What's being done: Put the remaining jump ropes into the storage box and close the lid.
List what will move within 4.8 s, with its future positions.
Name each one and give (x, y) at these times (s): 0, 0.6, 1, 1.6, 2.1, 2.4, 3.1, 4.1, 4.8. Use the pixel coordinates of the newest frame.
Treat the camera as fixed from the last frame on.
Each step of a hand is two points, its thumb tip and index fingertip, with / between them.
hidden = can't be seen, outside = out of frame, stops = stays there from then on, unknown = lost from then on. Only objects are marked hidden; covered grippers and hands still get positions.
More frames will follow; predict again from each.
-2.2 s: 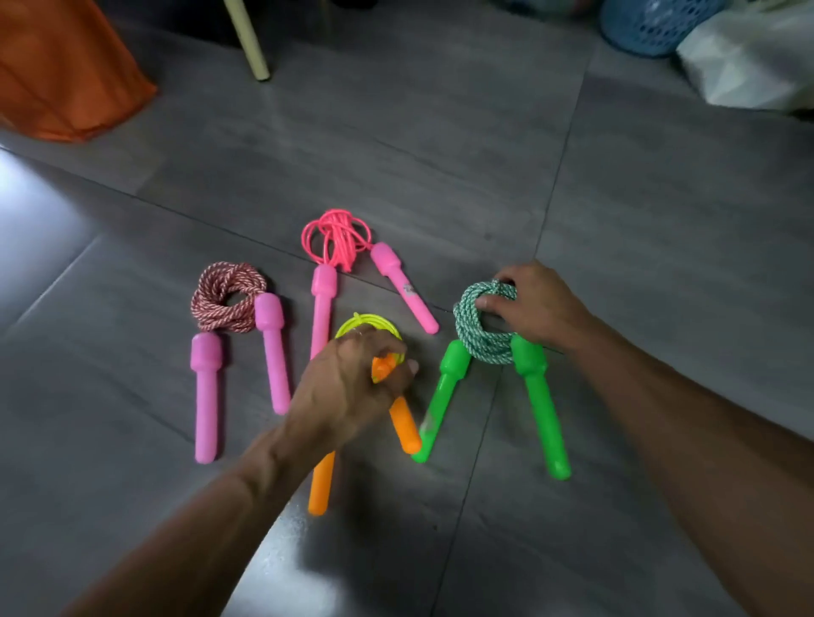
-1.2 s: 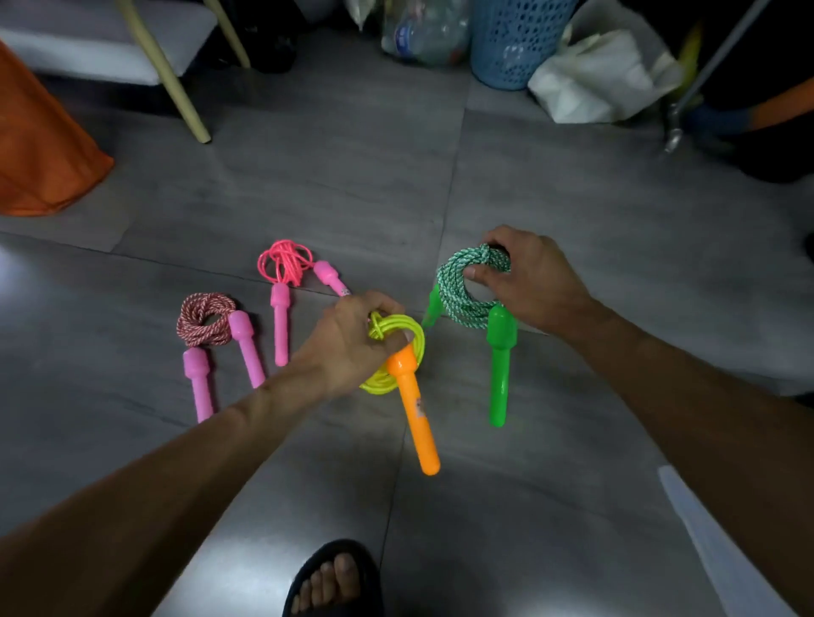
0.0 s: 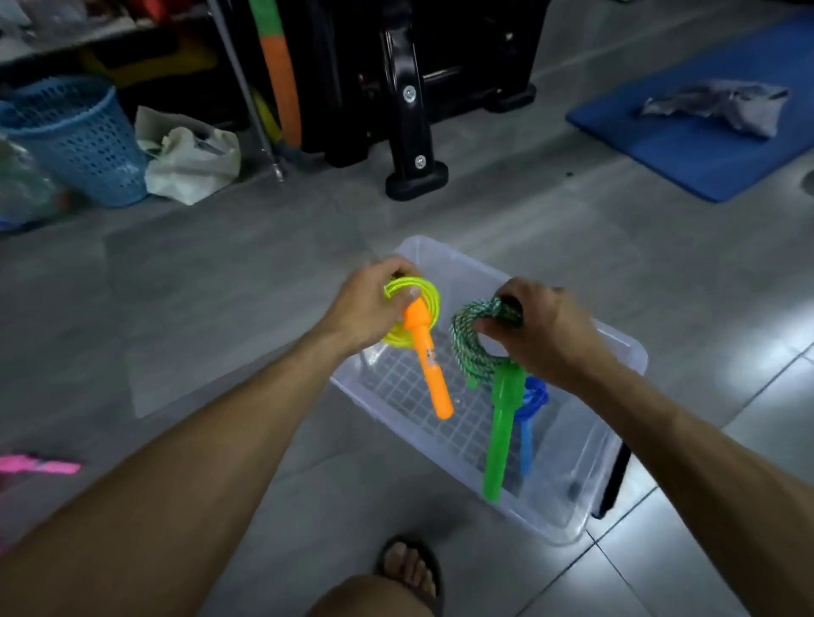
yellow jump rope with orange handles: (412, 318) (401, 367) (406, 363) stops
green-white jump rope with green handles: (490, 356) (454, 357) (446, 371) stops
red-white striped jump rope with pink handles: outside outside outside outside outside outside outside outside (369, 295)
neon pink jump rope with pink handles: (19, 466) (19, 466) (19, 466) (19, 466) (19, 466) (19, 466) outside (12, 313) (498, 321)
left hand: (417, 291)/(420, 282) (412, 343)/(409, 332) (366, 341)/(367, 331) (5, 444)/(18, 431) outside outside outside outside (346, 256)/(337, 233)
right hand: (474, 319)/(496, 310) (451, 321)/(462, 311) (407, 289)/(417, 278) (27, 302)/(56, 272) outside outside outside outside (504, 291)/(505, 280)

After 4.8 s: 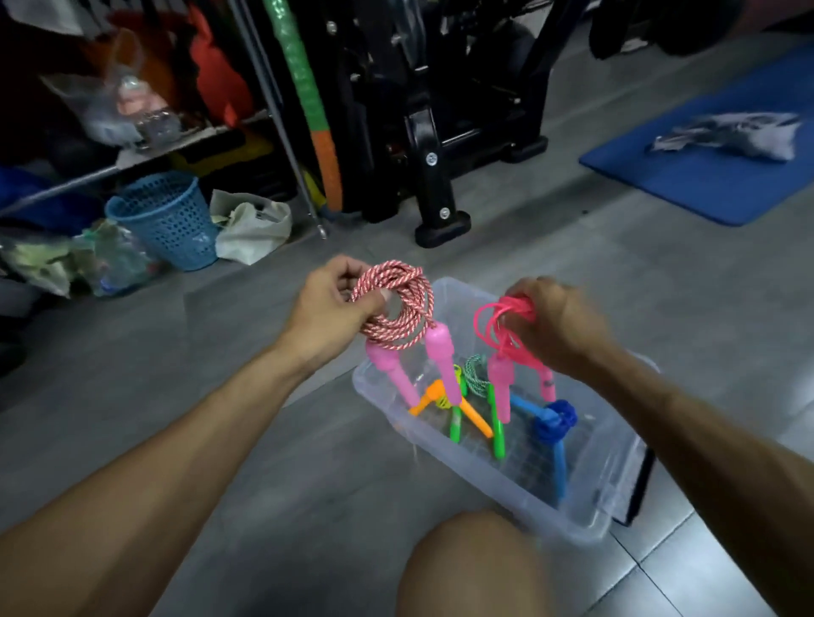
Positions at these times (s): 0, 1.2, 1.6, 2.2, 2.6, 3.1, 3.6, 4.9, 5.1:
red-white striped jump rope with pink handles: (403, 324) (477, 413) stops
neon pink jump rope with pink handles: (511, 343) (515, 393) stops
clear plastic lid with black handle: hidden hidden outside outside outside outside outside (504, 386) (503, 391)
left hand: (385, 297)/(378, 281) (471, 399)/(470, 389) (596, 460)/(600, 440) outside outside outside (787, 467)/(772, 439) (365, 358)/(359, 347) (363, 370)/(354, 361)
right hand: (509, 317)/(510, 309) (525, 357)/(532, 339) (670, 400)/(680, 369) outside outside outside outside (480, 357)/(483, 359) (473, 361)/(474, 361)

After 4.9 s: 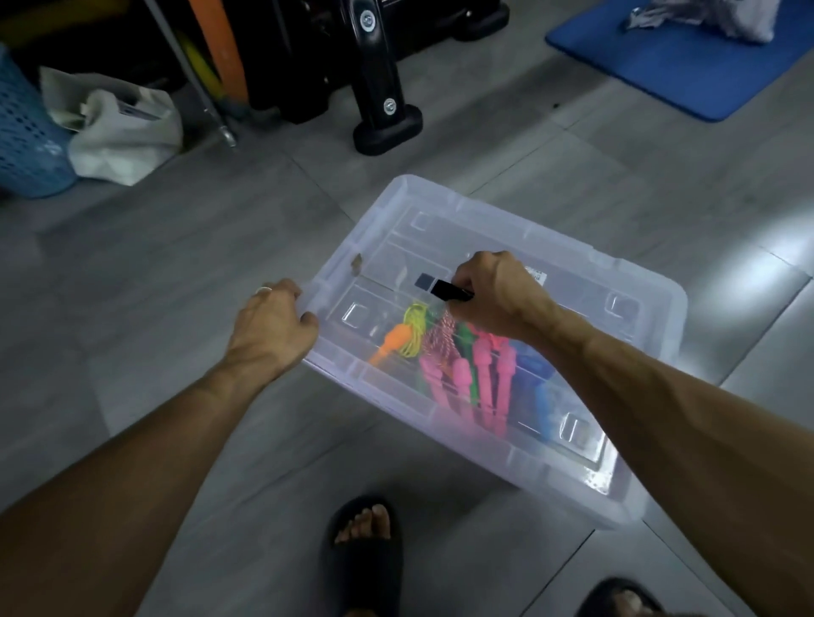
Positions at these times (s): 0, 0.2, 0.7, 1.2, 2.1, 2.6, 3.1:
clear plastic lid with black handle: (490, 333) (488, 339) (468, 328) (492, 336) (522, 341) (511, 336) (511, 336)
left hand: (304, 313)/(293, 297) (303, 330)/(289, 318) (569, 398)/(565, 333) (632, 404)/(612, 335) (401, 334)/(373, 298) (379, 317)/(346, 297) (369, 301)/(338, 289)
right hand: (462, 300)/(465, 302) (453, 306)/(453, 305) (598, 338)/(617, 311) (683, 368)/(695, 386) (454, 339)/(477, 281) (428, 350)/(452, 278) (425, 347)/(450, 281)

